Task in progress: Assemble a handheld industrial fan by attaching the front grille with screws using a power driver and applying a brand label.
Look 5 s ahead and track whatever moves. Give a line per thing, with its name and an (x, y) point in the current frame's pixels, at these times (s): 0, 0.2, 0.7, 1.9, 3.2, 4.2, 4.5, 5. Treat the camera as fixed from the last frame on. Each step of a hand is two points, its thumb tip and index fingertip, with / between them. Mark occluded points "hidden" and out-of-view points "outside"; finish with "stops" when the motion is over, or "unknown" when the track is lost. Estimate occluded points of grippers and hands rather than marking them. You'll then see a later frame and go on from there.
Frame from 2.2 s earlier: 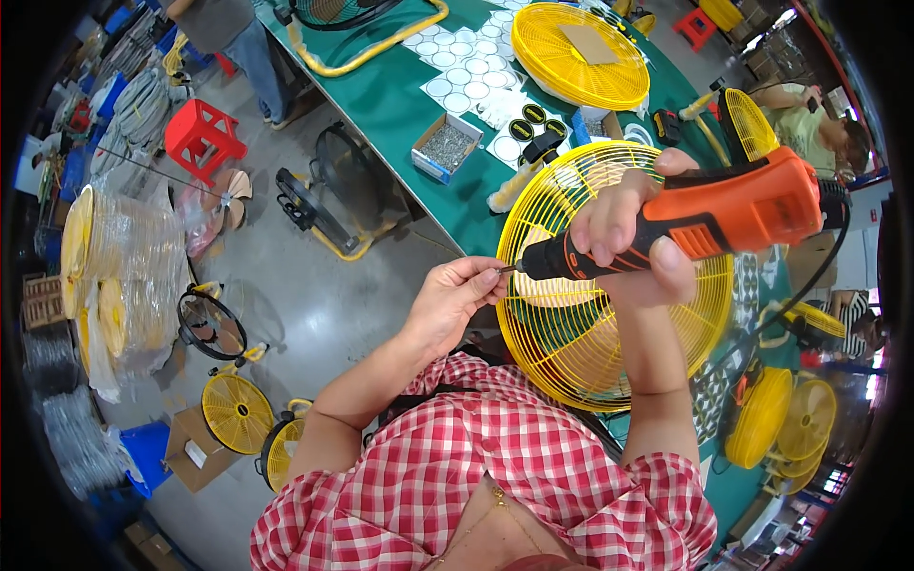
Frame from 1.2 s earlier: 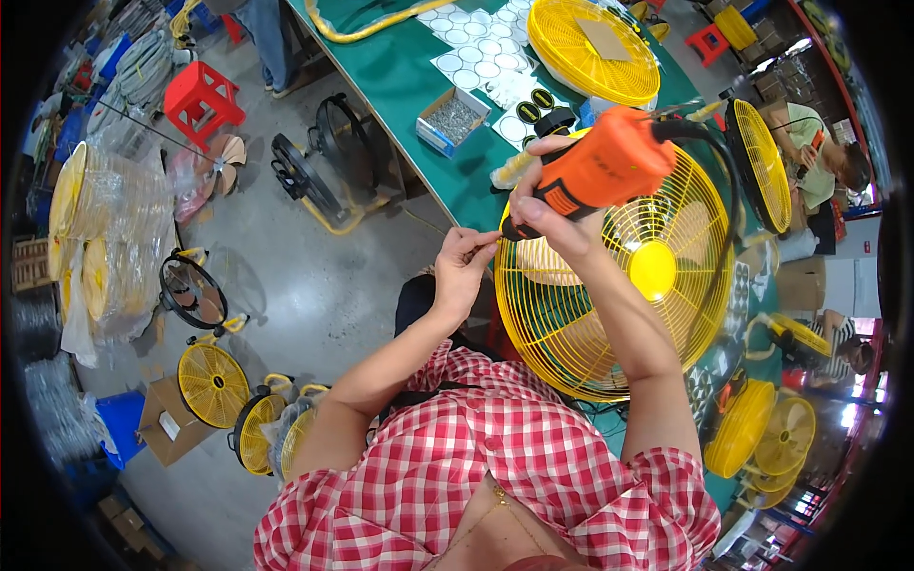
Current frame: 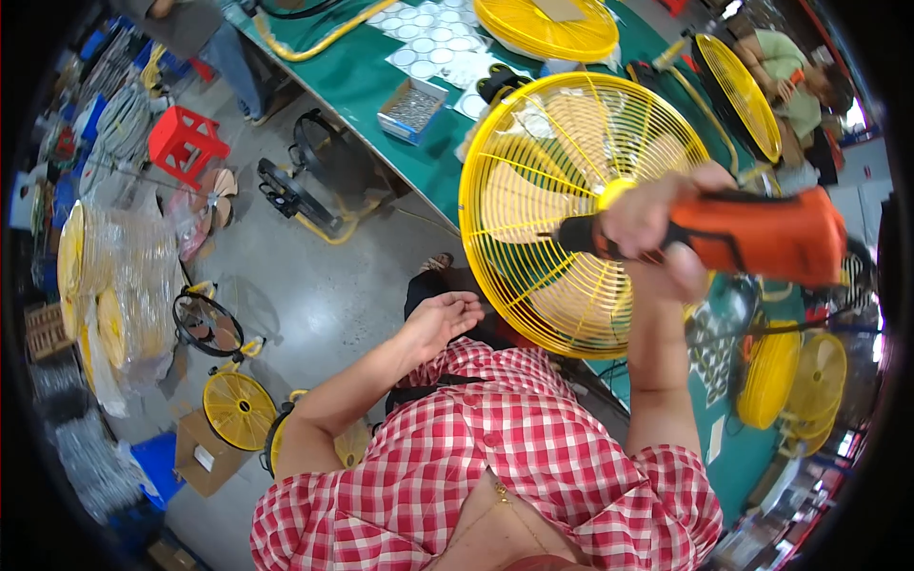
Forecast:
orange power driver: (721, 234) (767, 430) (664, 559) (635, 498) (729, 534) (762, 470) (754, 434) (748, 423)
small metal screw: hidden hidden (555, 433) (582, 378) hidden hidden hidden hidden
small metal screw: hidden hidden hidden hidden (638, 411) (694, 352) hidden hidden
left hand: (461, 300)/(471, 297) (496, 362)/(501, 365) (551, 423)/(558, 425) (573, 378)/(578, 378) (638, 398)/(642, 395) (687, 332)/(701, 350) (677, 315)/(688, 329) (696, 306)/(732, 313)
right hand: (670, 264)/(698, 158) (740, 462)/(805, 392) outside/(693, 547) (602, 459)/(659, 459) (712, 549)/(757, 516) (755, 456)/(782, 440) (742, 402)/(773, 399) (728, 376)/(764, 373)

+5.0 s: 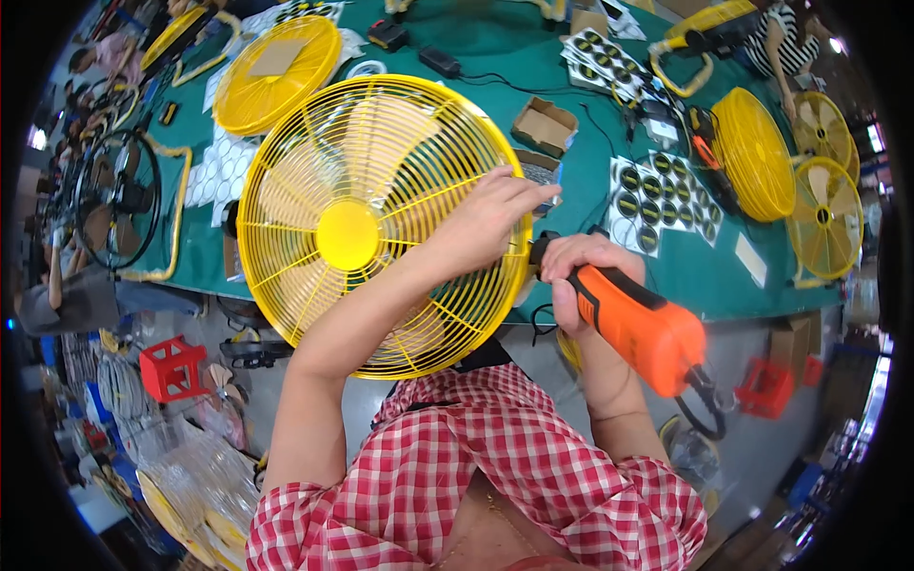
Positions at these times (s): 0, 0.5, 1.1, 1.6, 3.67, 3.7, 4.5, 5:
orange power driver: (626, 317) (725, 323) (662, 423) (676, 417) (516, 49) (517, 48) (671, 101) (593, 186)
left hand: (510, 218)/(555, 189) (218, 195)/(217, 192) (267, 241)/(266, 242) (226, 197)/(230, 195) (478, 108)/(473, 109) (480, 108)/(474, 108) (483, 82)/(484, 82) (233, 204)/(236, 189)
right hand: (552, 283)/(593, 250) (705, 310)/(730, 261) (608, 451)/(700, 394) (627, 472)/(731, 396) (466, 70)/(477, 31) (465, 67)/(477, 28) (645, 72)/(650, 74) (592, 180)/(598, 172)

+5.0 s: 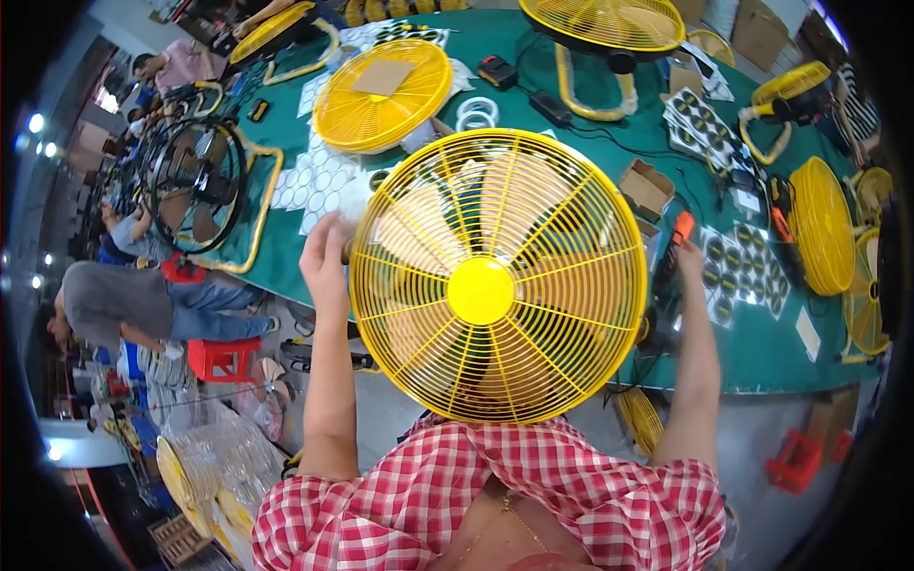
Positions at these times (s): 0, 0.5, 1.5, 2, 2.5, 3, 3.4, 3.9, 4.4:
white sheet of round labels: (371, 186) (371, 186) (348, 201) (298, 202) (359, 189) (370, 191) stops
round black brand label: hidden hidden (317, 185) (323, 207) (367, 181) (434, 255) (430, 328) (450, 339) (489, 345)
left hand: (344, 226)/(346, 211) (348, 230)/(347, 230) (334, 216)/(340, 200) (306, 230)/(310, 207) (342, 223)/(348, 206) (357, 202)/(343, 194) (419, 325)/(420, 314) (435, 328)/(430, 323) (431, 330)/(434, 316)
right hand: (677, 246)/(683, 238) (632, 281)/(628, 272) (336, 206)/(333, 193) (320, 224)/(324, 207) (381, 178)/(389, 174) (460, 267)/(467, 266) (421, 358)/(428, 347) (480, 368)/(486, 357) (512, 362)/(513, 363)

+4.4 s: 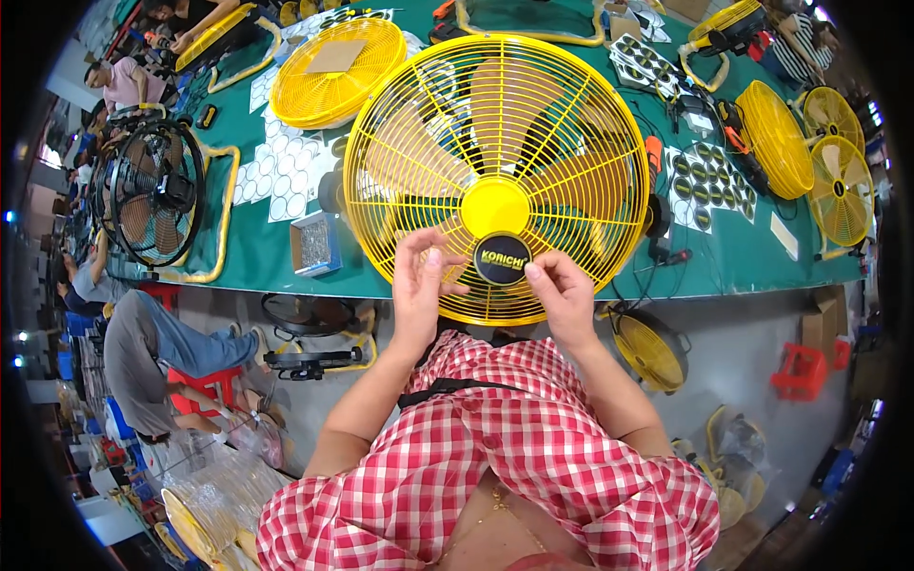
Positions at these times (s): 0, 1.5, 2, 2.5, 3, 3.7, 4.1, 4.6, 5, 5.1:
yellow and black fan: (496, 186) (496, 186) (496, 186) (496, 186) (488, 181) (496, 180) (542, 131) (547, 127) (556, 129) (554, 124)
round black brand label: (501, 258) (497, 217) (496, 217) (494, 216) (500, 223) hidden hidden hidden hidden hidden
left hand: (439, 252)/(438, 240) (472, 224)/(470, 224) (471, 226)/(466, 229) (465, 220)/(455, 225) (512, 278)/(513, 264) (472, 289)/(497, 282) (476, 63)/(472, 24) (502, 78)/(491, 61) stops
right hand: (529, 271)/(530, 274) (522, 222)/(528, 227) (522, 223)/(528, 228) (515, 214)/(535, 225) (607, 97)/(624, 98) (670, 165)/(656, 163) (459, 140)/(450, 147) (436, 169)/(437, 174) (546, 179)/(521, 163) (531, 173)/(513, 158)

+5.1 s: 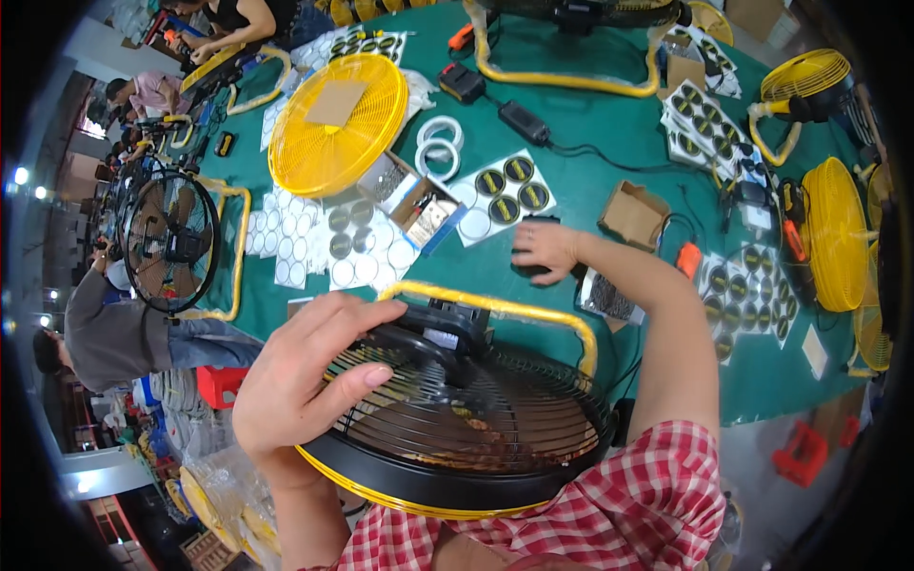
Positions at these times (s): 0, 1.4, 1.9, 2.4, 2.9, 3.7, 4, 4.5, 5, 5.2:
yellow and black fan: (457, 417) (450, 424) (450, 425) (449, 428) (457, 420) (441, 376) stops
black battery pack with red latch: (536, 246) hidden hidden (450, 283) (452, 260) hidden hidden hidden hidden hidden
left hand: (387, 384)/(387, 317) (379, 370)/(386, 309) (380, 371)/(387, 307) (377, 371)/(384, 309) (374, 368)/(383, 307) (207, 352)/(206, 328) (261, 378)/(265, 370) (295, 389)/(300, 387) (303, 360)/(310, 358) (325, 369)/(333, 368)

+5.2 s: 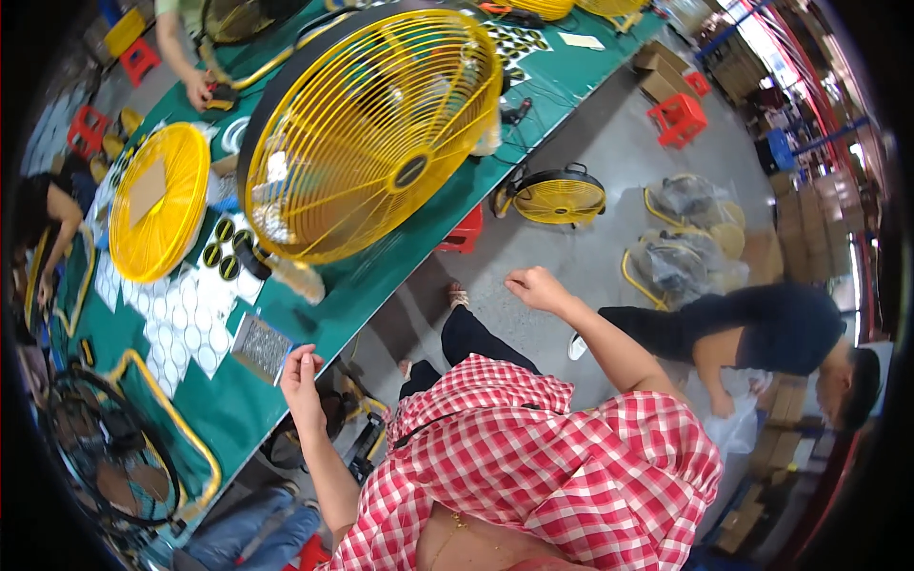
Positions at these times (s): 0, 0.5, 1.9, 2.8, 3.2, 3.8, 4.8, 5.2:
yellow and black fan: (557, 197) (557, 197) (572, 202) (638, 186) (595, 181) (579, 155) (601, 115) (601, 115)
thin black charging cable: hidden (550, 155) (518, 192) (544, 151) (558, 137) (558, 137) hidden hidden
left hand: (309, 355)/(315, 350) (501, 234)/(504, 233) (544, 202)/(539, 206) (572, 157)/(566, 160) (569, 196)/(565, 198) (605, 167)/(600, 165) unknown
right hand: (511, 285)/(511, 283) (545, 150)/(544, 152) (571, 213)/(575, 217) (632, 189)/(633, 194) (591, 171)/(589, 176) (603, 157)/(608, 156) (565, 182)/(540, 177) (452, 73)/(413, 34)

